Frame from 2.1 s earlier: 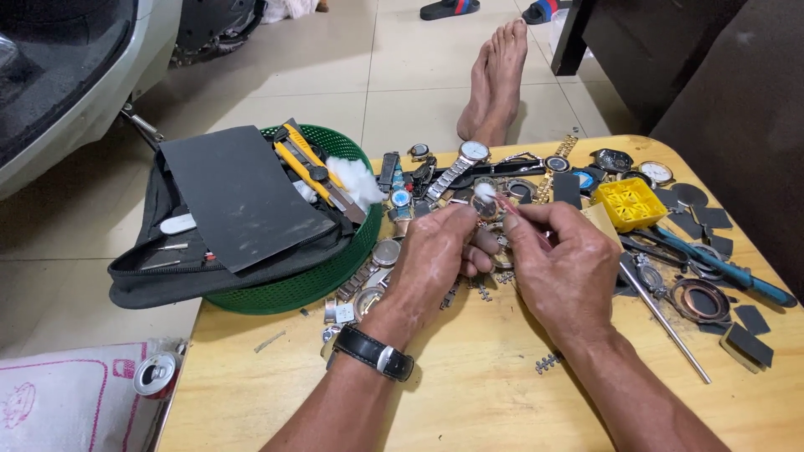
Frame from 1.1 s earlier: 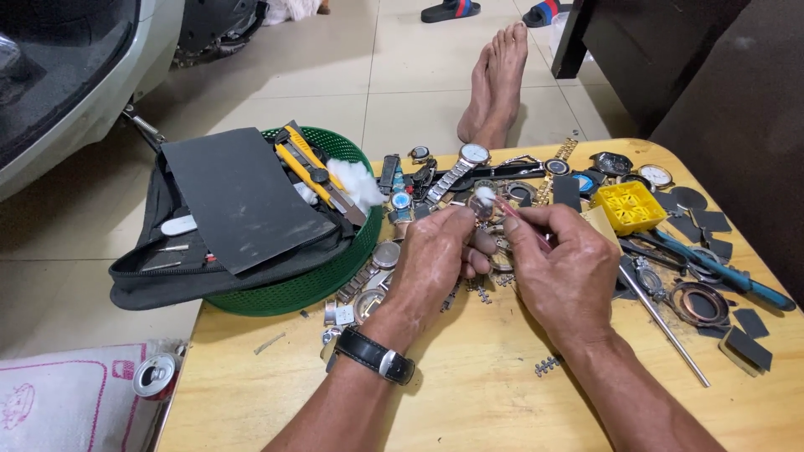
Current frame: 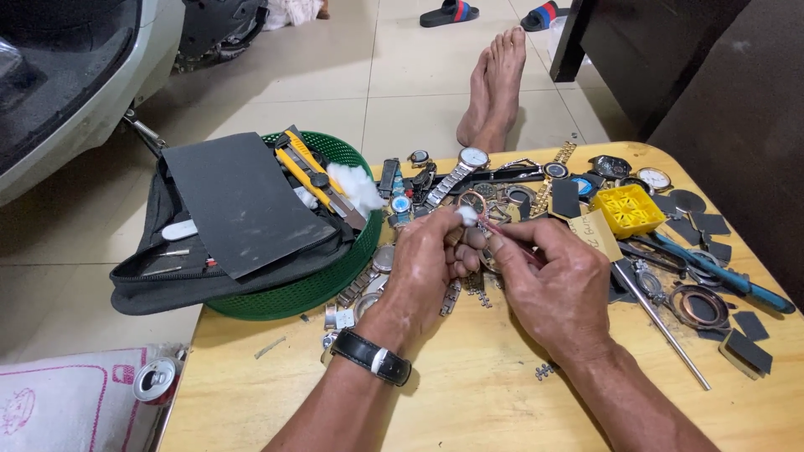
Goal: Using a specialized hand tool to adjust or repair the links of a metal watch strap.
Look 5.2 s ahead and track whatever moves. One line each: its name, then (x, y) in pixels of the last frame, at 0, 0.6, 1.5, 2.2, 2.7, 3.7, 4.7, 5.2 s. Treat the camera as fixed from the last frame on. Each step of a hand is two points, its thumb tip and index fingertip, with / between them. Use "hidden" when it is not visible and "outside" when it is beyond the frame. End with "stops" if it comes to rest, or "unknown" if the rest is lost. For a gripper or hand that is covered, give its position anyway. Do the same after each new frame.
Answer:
red tweezers with cotton tip: (500, 235) (518, 212) (507, 219) (509, 222) (512, 220) (505, 230) (505, 228) (513, 216)
right hand: (502, 238)/(505, 233) (520, 221)/(527, 216) (513, 226)/(514, 223) (513, 228)/(514, 223) (516, 226)/(519, 221) (509, 233)/(507, 230) (511, 235)/(511, 229) (516, 225)/(520, 219)

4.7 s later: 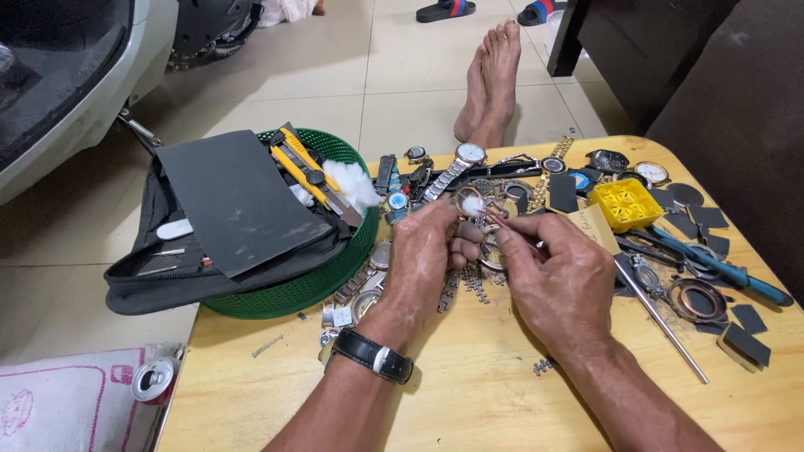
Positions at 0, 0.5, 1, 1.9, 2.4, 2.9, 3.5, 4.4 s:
red tweezers with cotton tip: (504, 225) (512, 213) (521, 211) (511, 211) (503, 228) (501, 228) (505, 220) (515, 216)
left hand: (449, 211)/(464, 201) (459, 215)/(471, 203) (465, 217)/(470, 201) (453, 212)/(466, 205) (452, 203)/(468, 209) (455, 202)/(470, 209) (455, 204)/(473, 206) (455, 211)/(473, 208)
right hand: (510, 232)/(510, 226) (515, 221)/(519, 215) (524, 218)/(527, 212) (515, 219)/(519, 213) (503, 232)/(505, 223) (500, 234)/(501, 223) (508, 224)/(506, 219) (523, 224)/(523, 219)

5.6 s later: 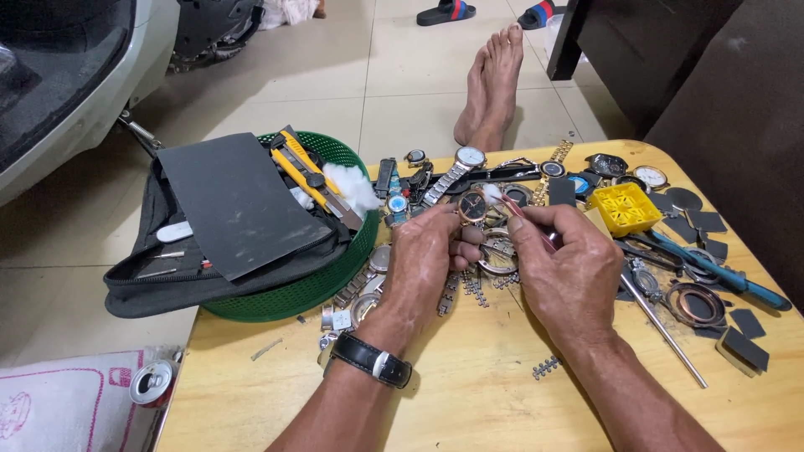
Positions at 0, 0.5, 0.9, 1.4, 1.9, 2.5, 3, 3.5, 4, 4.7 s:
rose-gold metal wristwatch: (471, 207) (480, 208) (471, 204) (485, 213) (477, 207) (469, 206) (470, 206) (482, 205) (515, 181) (532, 169)
red tweezers with cotton tip: (520, 215) (509, 216) (501, 230) (513, 216) (510, 222) (496, 233) (499, 222) (517, 214) (570, 209) (579, 205)
left hand: (449, 219)/(458, 208) (457, 220)/(468, 210) (446, 206)/(467, 209) (462, 215)/(477, 217) (452, 209)/(470, 207) (455, 204)/(467, 212) (448, 205)/(467, 207) (462, 213)/(479, 214) (498, 174)/(506, 205) (485, 156)/(529, 55)
right hand: (521, 223)/(526, 216) (514, 224)/(515, 217) (504, 236)/(506, 229) (513, 220)/(518, 216) (512, 228)/(516, 222) (492, 239)/(494, 227) (505, 228)/(501, 223) (519, 220)/(521, 213) (570, 220)/(581, 208) (576, 219)/(585, 207)

